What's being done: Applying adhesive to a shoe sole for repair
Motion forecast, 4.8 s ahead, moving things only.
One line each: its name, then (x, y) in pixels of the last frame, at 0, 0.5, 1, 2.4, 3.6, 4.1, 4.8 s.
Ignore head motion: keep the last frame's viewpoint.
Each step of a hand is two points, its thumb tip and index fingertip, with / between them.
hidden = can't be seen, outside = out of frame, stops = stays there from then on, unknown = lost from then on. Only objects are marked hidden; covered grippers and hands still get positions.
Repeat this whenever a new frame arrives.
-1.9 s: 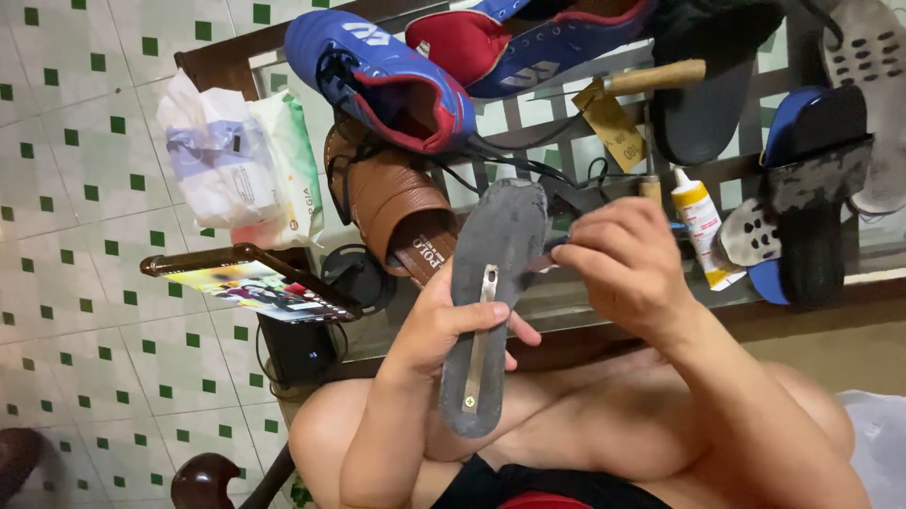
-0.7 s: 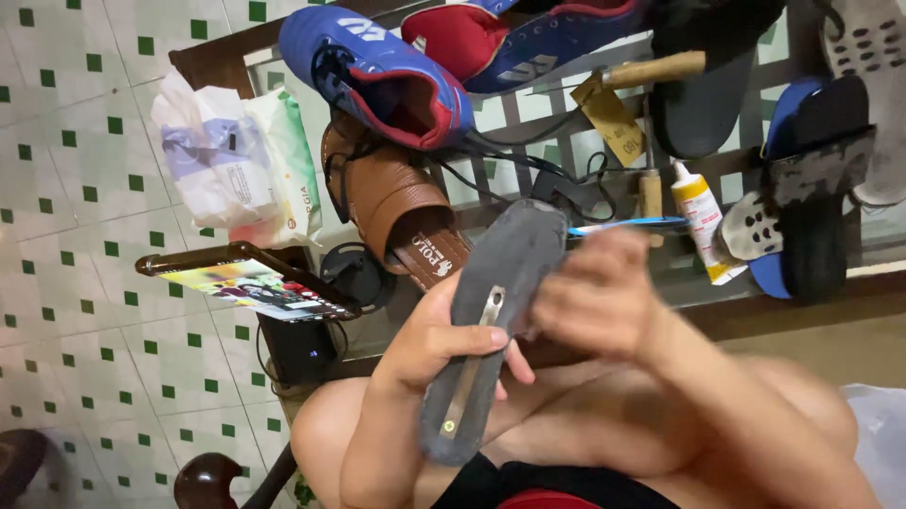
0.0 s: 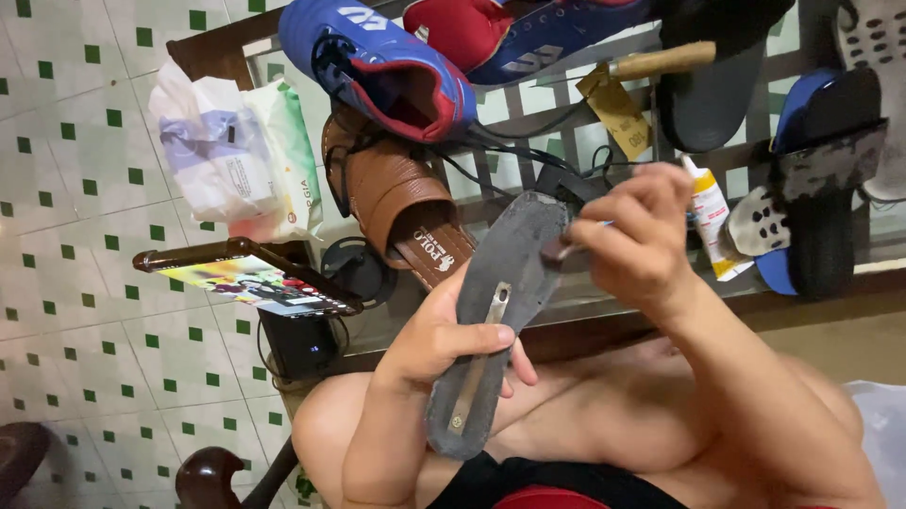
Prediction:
gray shoe insole with metal shank: (493, 320) (513, 326) (518, 323) (632, 247) (635, 279) (591, 151) (590, 174)
folded brown sandpaper: (558, 250) (547, 255) hidden (613, 303) (599, 321) (566, 235) (564, 253)
left hand: (503, 337)/(520, 255) (530, 345)/(535, 241) (540, 346)/(541, 231) (232, 267)/(208, 235) (200, 291)/(164, 239) (249, 296)/(207, 234) (245, 279)/(226, 215)
right hand: (569, 244)/(569, 243) (566, 253)/(556, 245) (555, 281)/(543, 272) (615, 284)/(618, 284) (604, 303)/(599, 304) (564, 210)/(562, 207) (569, 229)/(566, 229)

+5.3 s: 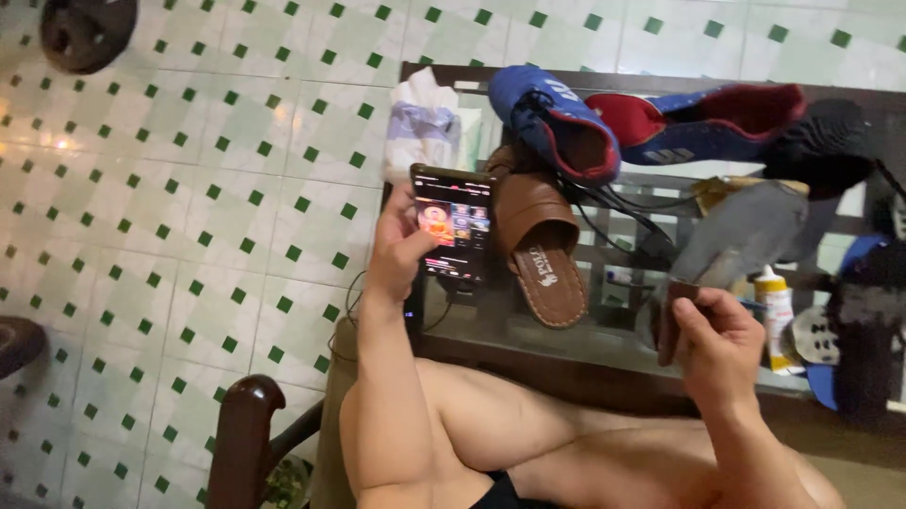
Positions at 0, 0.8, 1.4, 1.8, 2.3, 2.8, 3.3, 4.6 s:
gray shoe insole with metal shank: (725, 260) (709, 262) (703, 260) (695, 261) (692, 262) stops
folded brown sandpaper: (674, 321) (663, 322) (660, 321) (657, 321) (654, 320) stops
left hand: (432, 237)/(439, 187) (434, 237)/(441, 189) (395, 194)/(434, 185) (392, 194)/(434, 185) (421, 217)/(433, 184) (436, 236)/(437, 188) (396, 192)/(434, 181) (397, 191)/(435, 180)
right hand: (683, 302)/(680, 302) (671, 303)/(669, 301) (667, 304)/(665, 302) (665, 303)/(661, 300) (662, 305)/(656, 301) stops

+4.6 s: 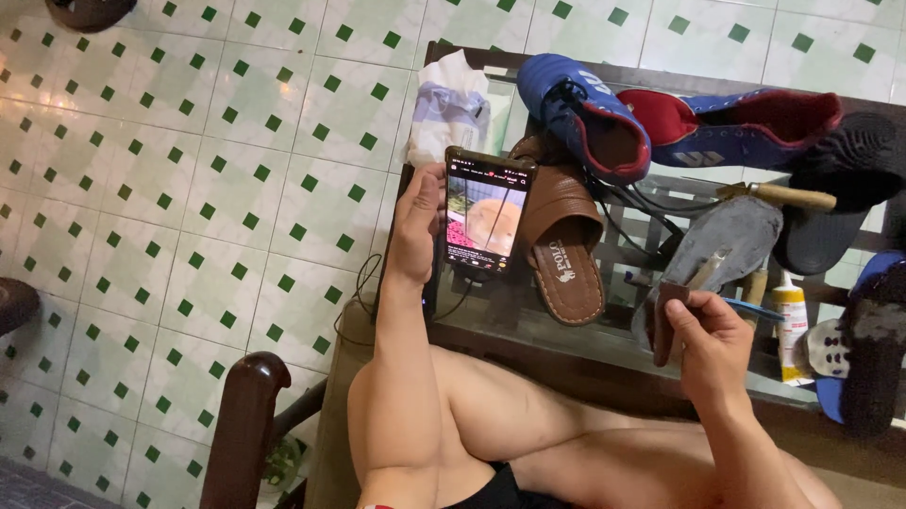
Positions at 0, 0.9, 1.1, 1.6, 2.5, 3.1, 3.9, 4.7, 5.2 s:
gray shoe insole with metal shank: (708, 269) (701, 268) (702, 267) (699, 265) (701, 266) (702, 266) (737, 254) (662, 285) (661, 287)
folded brown sandpaper: (667, 322) (663, 323) (662, 322) (660, 321) (658, 322) (658, 324) (695, 312) (654, 356) (662, 333)
left hand: (425, 176)/(462, 168) (443, 210)/(451, 164) (446, 221)/(460, 170) (437, 220)/(444, 165) (434, 182)/(462, 173) (422, 176)/(462, 164) (646, 311)/(649, 310) (633, 271)/(674, 296) (626, 261)/(673, 297)
right hand: (675, 304)/(672, 301) (670, 305)/(666, 302) (669, 303)/(668, 301) (671, 307)/(668, 302) (668, 305)/(663, 302) (666, 304)/(661, 301) (706, 297)/(706, 293) (664, 344)/(659, 335) (734, 272)/(733, 272)

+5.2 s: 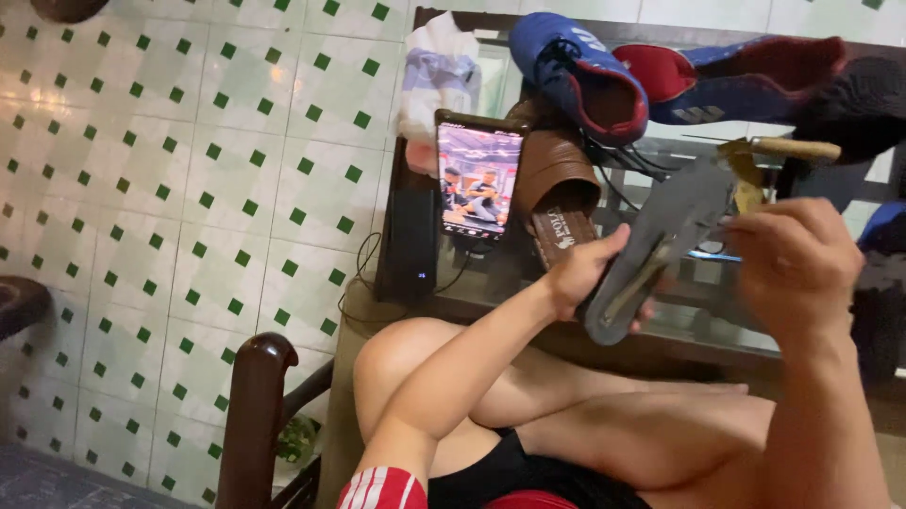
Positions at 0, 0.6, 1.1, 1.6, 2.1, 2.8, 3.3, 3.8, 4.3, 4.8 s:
gray shoe insole with metal shank: (658, 250) (643, 260) (637, 262) (633, 260) (646, 264) (645, 265) (636, 257) (645, 266) (634, 260) (642, 264)
folded brown sandpaper: (659, 296) (669, 260) (665, 260) (662, 260) (659, 260) hidden hidden (660, 260) stops
right hand: (730, 229)/(729, 229) (675, 261)/(677, 232) (657, 274)/(633, 254) (637, 287)/(625, 275) (673, 252)/(668, 230) (672, 246)/(665, 230) (644, 271)/(631, 259) (667, 251)/(665, 227) (641, 262)/(626, 254) (672, 249)/(666, 227)

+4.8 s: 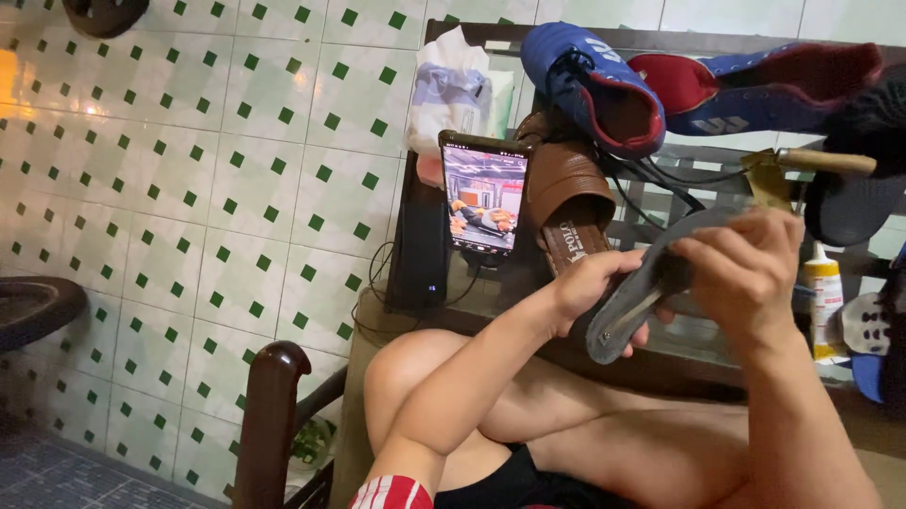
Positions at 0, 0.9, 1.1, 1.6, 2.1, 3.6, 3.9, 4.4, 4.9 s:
left hand: (635, 254)/(670, 273) (635, 256)/(673, 269) (635, 257)/(674, 258) (637, 261)/(673, 272) (636, 258)/(671, 269) (641, 259)/(677, 270) (638, 260)/(670, 248) (639, 260)/(669, 248) (642, 261)/(678, 260)
right hand: (688, 266)/(682, 244) (684, 261)/(681, 247) (658, 302)/(655, 273) (682, 252)/(675, 239) (675, 270)/(660, 260) (673, 280)/(664, 260) (682, 265)/(674, 251) (680, 260)/(669, 256) (686, 256)/(677, 251)

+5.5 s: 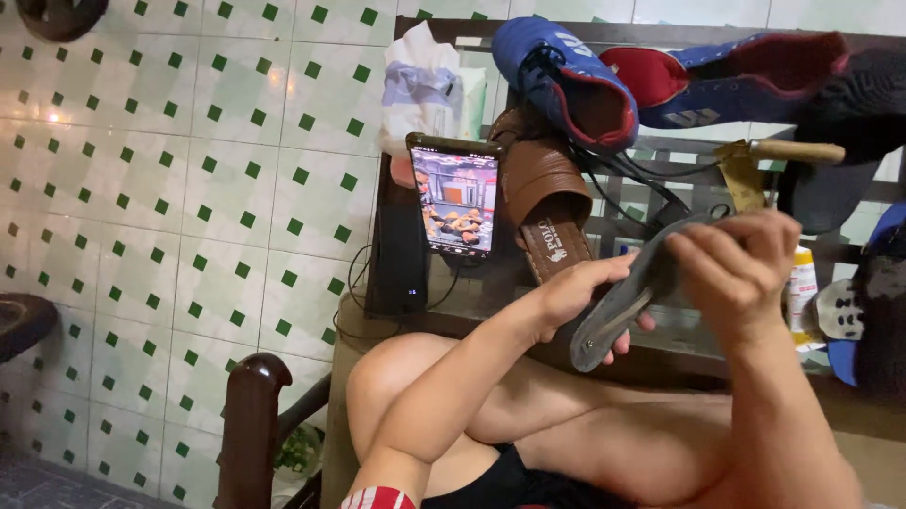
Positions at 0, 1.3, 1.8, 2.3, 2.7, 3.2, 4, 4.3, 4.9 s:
right hand: (682, 243)/(673, 236) (690, 240)/(682, 233) (652, 269)/(646, 267) (668, 251)/(656, 253) (646, 287)/(641, 271) (690, 239)/(679, 235) (639, 290)/(631, 281) (658, 259)/(649, 252) (680, 241)/(672, 241)

